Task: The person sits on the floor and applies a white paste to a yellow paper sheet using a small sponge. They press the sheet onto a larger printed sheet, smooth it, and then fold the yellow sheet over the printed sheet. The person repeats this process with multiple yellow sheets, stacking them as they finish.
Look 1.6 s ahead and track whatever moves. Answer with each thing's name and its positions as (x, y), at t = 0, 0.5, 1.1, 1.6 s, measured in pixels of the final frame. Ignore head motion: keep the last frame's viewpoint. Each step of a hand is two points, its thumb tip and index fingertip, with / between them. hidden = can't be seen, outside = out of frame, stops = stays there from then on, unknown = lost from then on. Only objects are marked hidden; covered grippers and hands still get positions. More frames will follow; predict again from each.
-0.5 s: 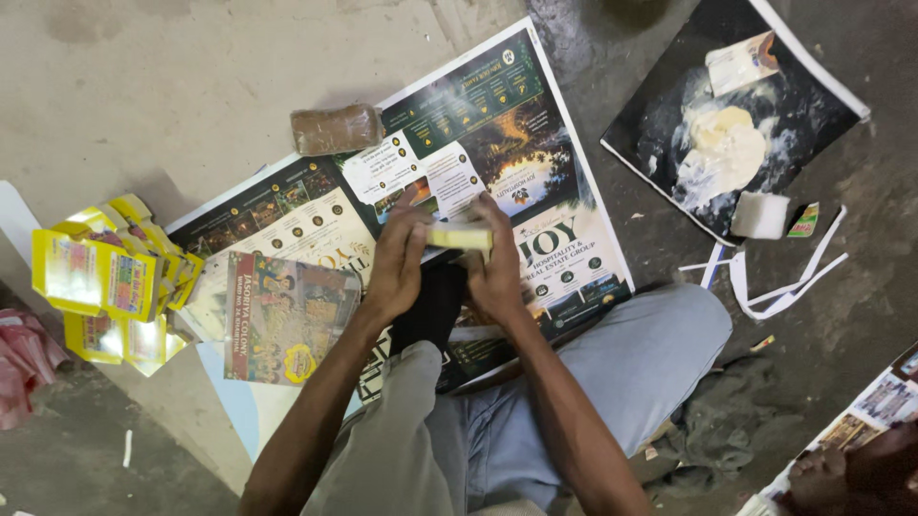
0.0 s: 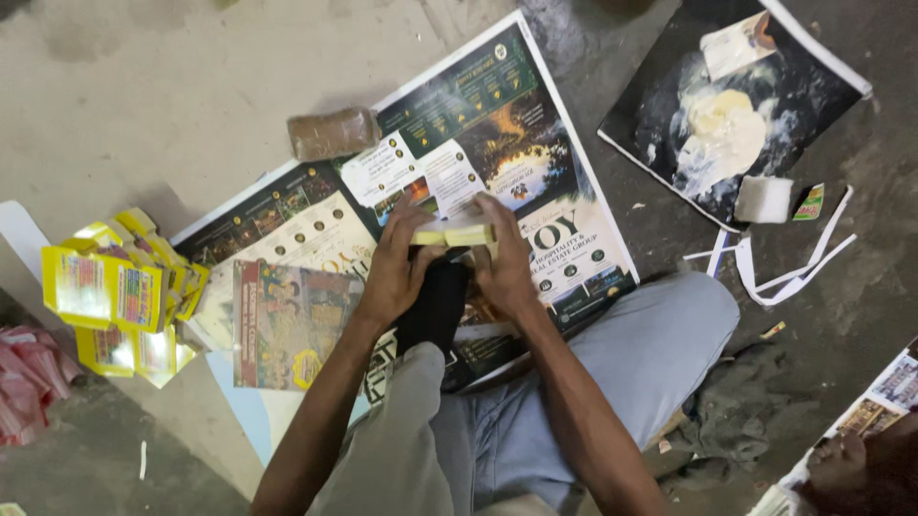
stack of yellow paper sheets: (453, 235) (455, 232) (465, 238) (473, 268)
left hand: (437, 246)/(431, 217) (423, 247)/(434, 218) (450, 270)/(428, 219) (461, 270)/(456, 248)
right hand: (476, 240)/(480, 195) (471, 234)/(477, 190) (472, 256)/(499, 198) (482, 282)/(512, 234)

